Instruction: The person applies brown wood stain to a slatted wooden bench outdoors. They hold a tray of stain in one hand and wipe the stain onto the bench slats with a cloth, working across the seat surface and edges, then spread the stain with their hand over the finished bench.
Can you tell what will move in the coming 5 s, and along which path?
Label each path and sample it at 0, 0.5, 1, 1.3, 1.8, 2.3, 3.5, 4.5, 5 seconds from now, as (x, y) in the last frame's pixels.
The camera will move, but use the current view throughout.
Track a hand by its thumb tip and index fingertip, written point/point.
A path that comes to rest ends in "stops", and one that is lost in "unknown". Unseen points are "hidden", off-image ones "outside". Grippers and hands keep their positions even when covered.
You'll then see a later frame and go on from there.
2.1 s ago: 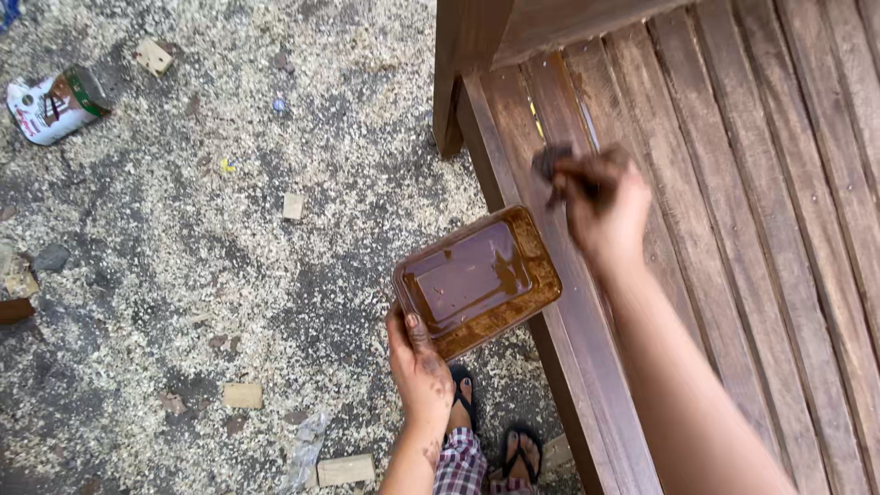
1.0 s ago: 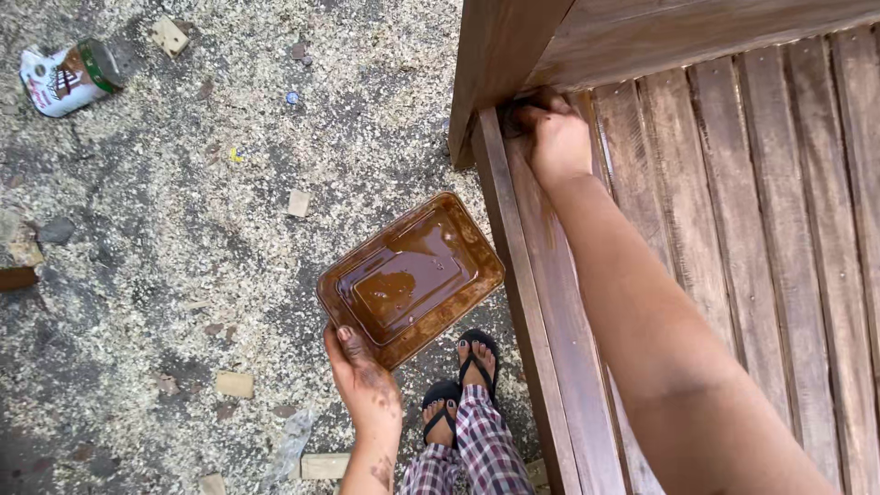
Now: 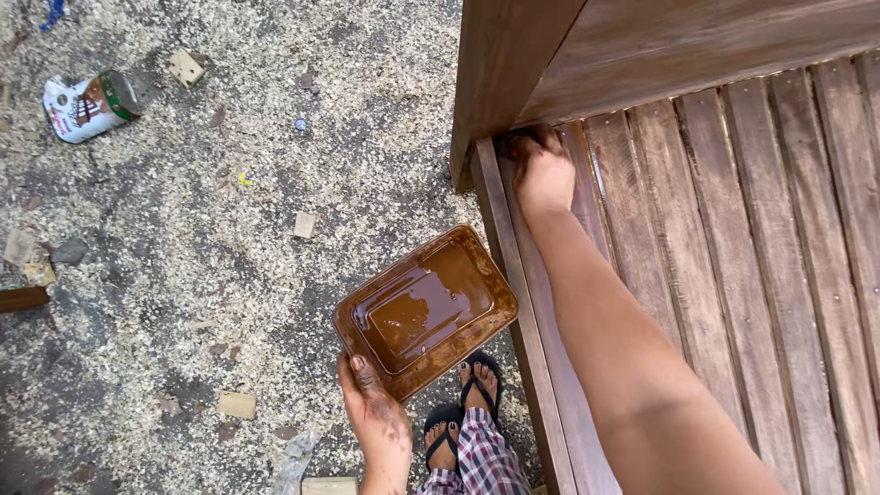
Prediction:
clear plastic stain tray: (425, 312) (444, 291) (431, 307) (434, 305) (465, 299) (433, 292) (401, 266) (512, 229) (533, 275)
dark stain-soaked cloth: (525, 143) (563, 348) (598, 428) (570, 215) (599, 221) (611, 236) (573, 191) (597, 312) outside
left hand: (360, 365)/(356, 340) (371, 340)/(366, 318) (363, 350)/(354, 321) (364, 347)/(345, 320) (389, 337)/(372, 301) (359, 333)/(341, 299) (335, 236)/(328, 222) (457, 198)/(447, 173) (490, 238)/(476, 216)
right hand: (521, 145)/(508, 132) (563, 385)/(554, 360) (597, 458)/(589, 427) (565, 232)/(551, 212) (591, 227)/(594, 214) (600, 246)/(606, 226) (557, 204)/(561, 198) (551, 318)/(573, 302) outside

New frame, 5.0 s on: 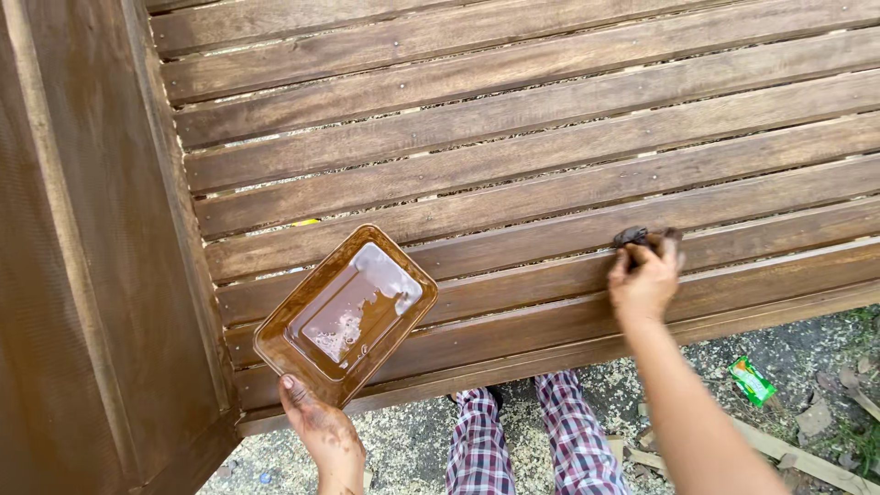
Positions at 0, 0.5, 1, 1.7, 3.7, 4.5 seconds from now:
clear plastic stain tray: (346, 315) (298, 307) (274, 309) (389, 300) (454, 218) (429, 201)
dark stain-soaked cloth: (638, 243) (426, 279) (506, 245) (724, 210) (631, 203) (592, 233)
left hand: (289, 387)/(286, 371) (240, 385)/(239, 364) (209, 391)/(209, 379) (339, 379)/(328, 342) (417, 276)/(397, 259) (383, 261)/(366, 256)
right hand: (625, 251)/(627, 246) (431, 312)/(422, 298) (491, 271)/(492, 245) (705, 217)/(710, 212) (621, 219)/(631, 192) (586, 243)/(589, 227)

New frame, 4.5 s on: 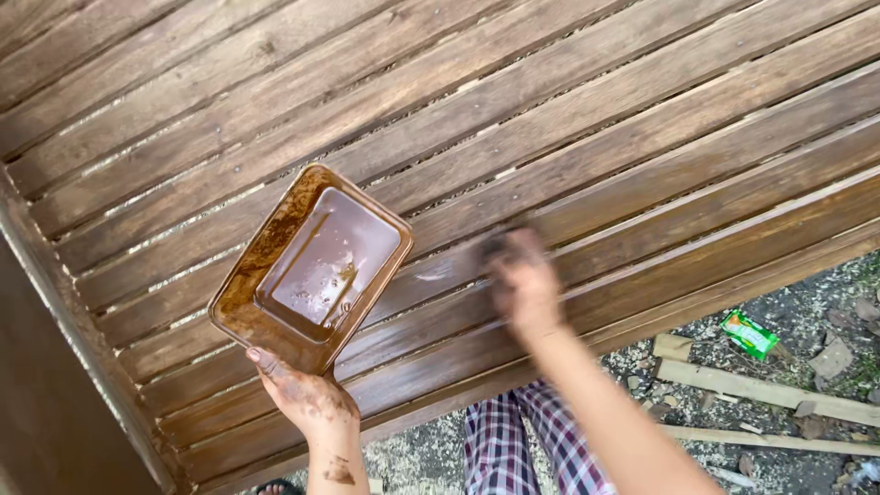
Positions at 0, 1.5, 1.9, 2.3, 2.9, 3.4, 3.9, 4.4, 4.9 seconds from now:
clear plastic stain tray: (311, 268) (583, 131) (566, 154) (560, 145) (550, 136) (536, 180) (568, 168) (554, 198) (640, 165)
dark stain-soaked cloth: (500, 254) outside (708, 170) (734, 150) (680, 160) (671, 213) (821, 141) (622, 241) outside
left hand: (251, 356)/(260, 337) (536, 190)/(518, 183) (519, 210)/(501, 203) (513, 210)/(486, 199) (504, 208)/(477, 196) (487, 247)/(466, 230) (532, 243)/(491, 212) (515, 268)/(478, 239) (586, 199)/(565, 191)
right hand: (496, 267)/(496, 248) outside (714, 157)/(708, 146) (736, 149)/(734, 140) (687, 163)/(686, 155) (657, 222)/(653, 210) (805, 161)/(810, 150) (635, 232)/(606, 207) outside

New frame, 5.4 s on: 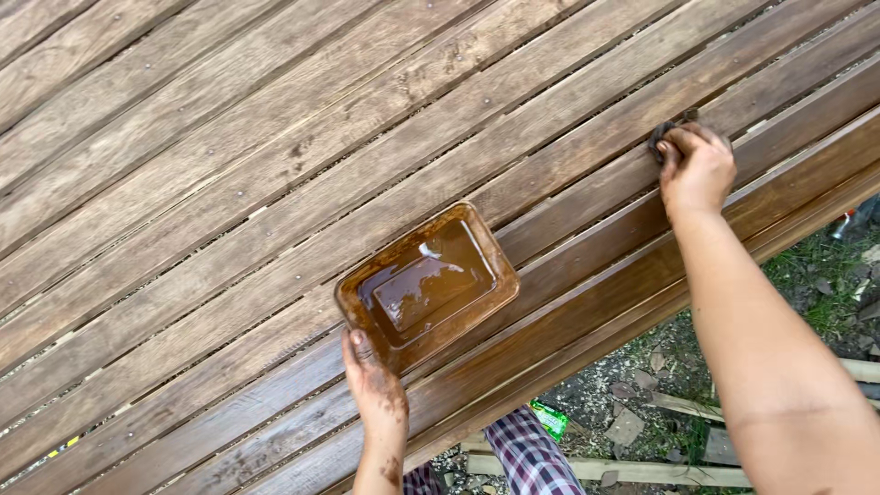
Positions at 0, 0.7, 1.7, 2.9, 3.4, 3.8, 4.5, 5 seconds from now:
clear plastic stain tray: (426, 286) (485, 290) (348, 311) (261, 308) (321, 305) (359, 260) (439, 233) (449, 216)
dark stain-soaked cloth: (671, 138) (520, 266) (432, 326) (472, 286) (597, 239) (537, 270) (750, 129) (498, 269)
left hand: (381, 346)/(348, 324) (429, 319)/(423, 299) (304, 388)/(271, 365) (223, 401)/(200, 382) (267, 387)/(252, 362) (306, 334)/(288, 312) (386, 307)/(378, 286) (401, 294)/(388, 277)
right hand: (665, 146)/(664, 137) (529, 287)/(525, 272) (439, 309)/(426, 292) (493, 304)/(476, 290) (587, 273)/(584, 260) (525, 278)/(544, 263) (766, 140)/(759, 125) (509, 289)/(493, 279)

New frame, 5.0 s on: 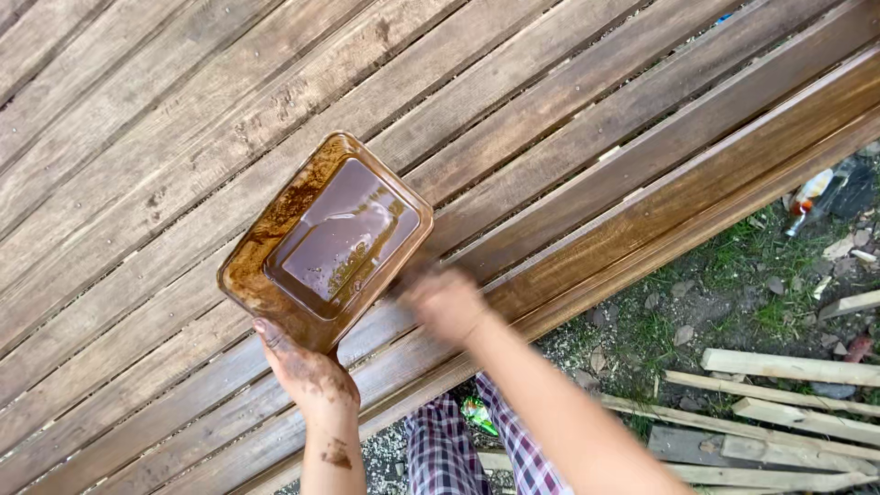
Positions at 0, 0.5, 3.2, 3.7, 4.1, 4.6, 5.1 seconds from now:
clear plastic stain tray: (326, 242) (350, 242) (282, 296) (288, 297) (323, 292) (304, 290) (350, 284)
dark stain-soaked cloth: (410, 281) (496, 185) (527, 154) (519, 143) (478, 206) (616, 164) (473, 287)
left hand: (259, 327)/(268, 304) (285, 323)/(296, 299) (268, 376)/(231, 359) (261, 380)/(238, 365) (292, 369)/(263, 357) (279, 373)/(251, 360) (328, 363)/(288, 332)
right hand: (420, 301)/(405, 290) (509, 185)/(503, 175) (538, 166)/(517, 145) (534, 157)/(506, 142) (482, 208)/(483, 208) (628, 180)/(598, 165) (492, 317)/(461, 296)

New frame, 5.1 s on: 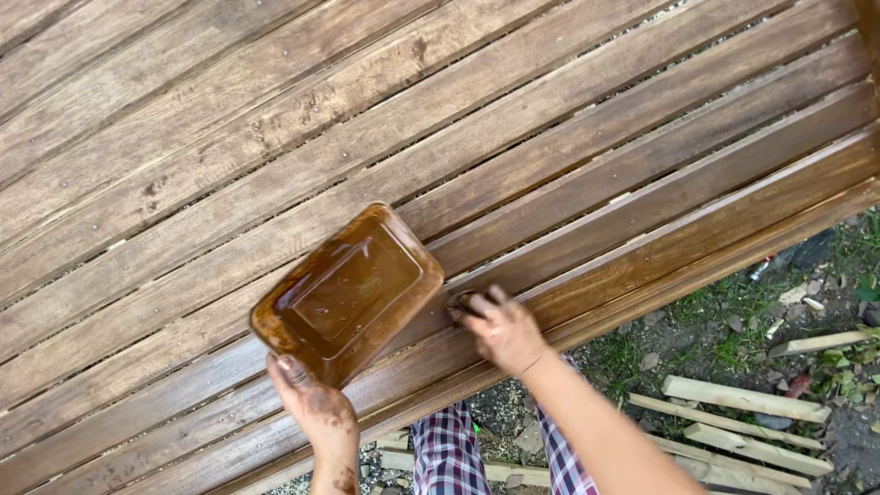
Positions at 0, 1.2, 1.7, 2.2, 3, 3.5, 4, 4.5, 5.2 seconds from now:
clear plastic stain tray: (346, 294) (453, 271) (366, 258) (429, 235) (480, 200) (502, 186) (448, 195) (313, 293) (322, 321)
dark stain-soaked cloth: (467, 307) (616, 176) (479, 240) (793, 88) (768, 50) (693, 134) (754, 87) (427, 245) (592, 138)
left hand: (318, 374)/(280, 340) (399, 328)/(385, 293) (342, 342)/(310, 323) (396, 313)/(369, 291) (471, 280)/(416, 256) (458, 257)/(432, 237) (411, 269)/(395, 248) (295, 404)/(281, 368) (307, 429)/(301, 399)
right hand: (482, 337)/(455, 315) (625, 185)/(618, 172) (479, 253)/(477, 248) (779, 101)/(777, 83) (736, 83)/(770, 51) (712, 146)/(725, 128) (755, 98)/(766, 85) (423, 252)/(417, 234) (584, 145)/(588, 133)

